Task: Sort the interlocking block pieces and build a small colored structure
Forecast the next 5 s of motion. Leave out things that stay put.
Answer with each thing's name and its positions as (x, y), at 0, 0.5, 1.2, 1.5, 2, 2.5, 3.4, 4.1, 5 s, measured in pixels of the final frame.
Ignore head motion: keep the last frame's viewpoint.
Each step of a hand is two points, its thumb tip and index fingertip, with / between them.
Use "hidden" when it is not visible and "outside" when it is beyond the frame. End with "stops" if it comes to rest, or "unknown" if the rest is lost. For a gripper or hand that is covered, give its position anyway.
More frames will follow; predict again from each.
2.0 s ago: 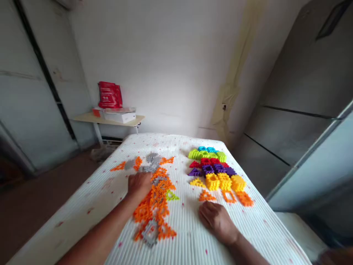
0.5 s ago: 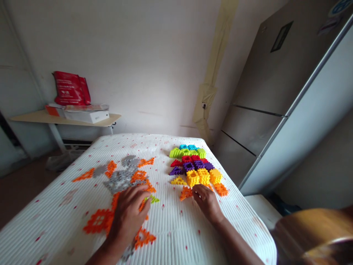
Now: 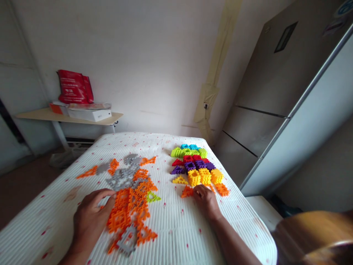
orange square window piece: hidden hidden hidden hidden (140, 193) (164, 198) (224, 188) (221, 189) (220, 189)
left hand: (111, 196)/(113, 194) (115, 198)/(118, 196) (135, 199)/(139, 190) (142, 195)/(144, 189) (141, 192)/(144, 192) (157, 197)/(159, 197) (101, 194)/(104, 194) (111, 194)/(112, 194) (117, 199)/(117, 196)
right hand: (198, 191)/(196, 198) (195, 194)/(192, 194) (192, 194)/(190, 193) (191, 196)/(187, 197) (190, 197)/(186, 199) (169, 212)/(174, 188) (226, 193)/(227, 189) (223, 193)/(225, 188) (222, 190)/(226, 184)

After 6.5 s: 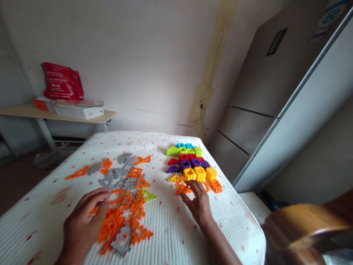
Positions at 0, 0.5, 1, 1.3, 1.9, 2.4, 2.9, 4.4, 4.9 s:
orange square window piece: (183, 187) (217, 184) stops
orange square frame piece: (115, 197) (115, 197) (115, 197) (116, 198) (115, 194) (129, 202) (141, 199) (203, 187) (202, 186)
left hand: (107, 200)/(110, 197) (101, 198)/(103, 195) (102, 199)/(106, 194) (113, 203)/(114, 196) (111, 202)/(112, 202) (127, 203)/(131, 199) (133, 207)/(138, 206) (118, 194)/(124, 190) (138, 187)/(145, 183)
right hand: (183, 193)/(185, 184) (218, 187)/(219, 184) (217, 189)/(219, 184) (218, 187)/(219, 183) (218, 187)/(218, 184) (193, 193)/(192, 188) (146, 210)/(144, 196) (204, 191)/(205, 188) (200, 192)/(200, 191)

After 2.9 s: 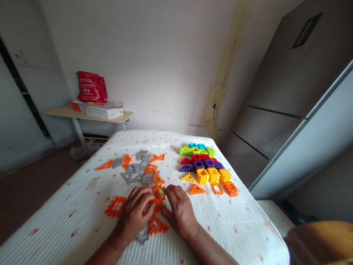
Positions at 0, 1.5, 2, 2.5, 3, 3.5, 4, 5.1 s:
orange square frame piece: (159, 194) (217, 188) stops
orange triangle piece: hidden (158, 179) (160, 180) (154, 170) (143, 167) (155, 179) (164, 186) (195, 189)
left hand: (151, 200)/(156, 200) (137, 187)/(142, 184) (154, 183)/(160, 179) (151, 174)/(156, 171) (140, 168)/(143, 168) (153, 183)/(158, 178) (146, 184)/(150, 180) (142, 183)/(145, 182)
right hand: (162, 205)/(161, 191) (218, 193)/(219, 190) (215, 193)/(213, 193) (215, 193)/(213, 195) (213, 193)/(211, 195) (166, 192)/(166, 187) (167, 190)/(169, 193) (201, 191)/(199, 190)

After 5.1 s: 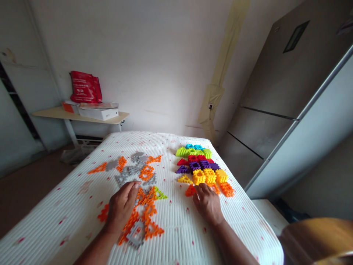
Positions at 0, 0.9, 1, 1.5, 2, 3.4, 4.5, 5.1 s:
gray square piece: hidden (131, 187) (131, 187) (135, 187) (145, 191) (134, 191) (151, 151) (149, 151)
left hand: (136, 186)/(140, 185) (127, 185)/(133, 179) (130, 188)/(133, 179) (136, 187)/(131, 188) (141, 189)/(135, 194) (111, 164)/(114, 163) (98, 172)/(101, 169) (103, 172)/(106, 164)
right hand: (197, 193)/(195, 191) (191, 193)/(193, 186) (190, 193)/(191, 185) (164, 198)/(163, 188) (145, 203)/(147, 185) (137, 196)/(136, 186) (152, 155)/(150, 149) (142, 163)/(145, 157)

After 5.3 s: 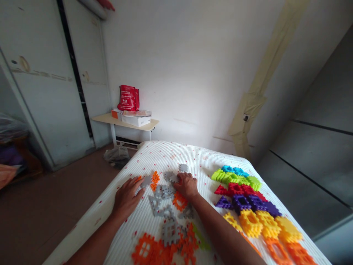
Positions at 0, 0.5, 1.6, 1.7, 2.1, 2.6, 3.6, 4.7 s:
gray square piece: (170, 177) (170, 177) (170, 177) (170, 177) (170, 177) (170, 177) (170, 177) (193, 182)
right hand: (176, 184)/(177, 178) (173, 184)/(175, 175) (181, 166)/(186, 164) (181, 167)/(187, 164) (180, 168)/(186, 164) (186, 171)/(192, 168) (192, 181)/(196, 176) (195, 180)/(200, 179)

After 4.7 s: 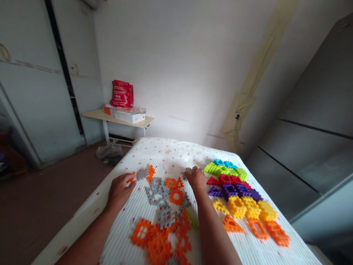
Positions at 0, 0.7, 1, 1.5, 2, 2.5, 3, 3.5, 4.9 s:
gray square piece: (142, 174) (142, 174) (142, 174) (144, 173) (148, 176) (154, 181) (159, 184) (195, 166) (187, 173)
left hand: (134, 180)/(136, 178) (133, 181)/(136, 177) (136, 182)/(137, 171) (139, 180)/(144, 169) (139, 175)/(143, 171) (152, 183)/(153, 176) (153, 190)/(157, 179) (149, 187)/(148, 178) (150, 188)/(150, 180)
right hand: (189, 173)/(193, 172) (185, 177)/(191, 173) (185, 177)/(191, 172) (191, 161)/(195, 156) (186, 165)/(185, 163) (157, 176)/(157, 180) (157, 193)/(158, 183) (196, 167)/(199, 164) (185, 175)/(191, 168)

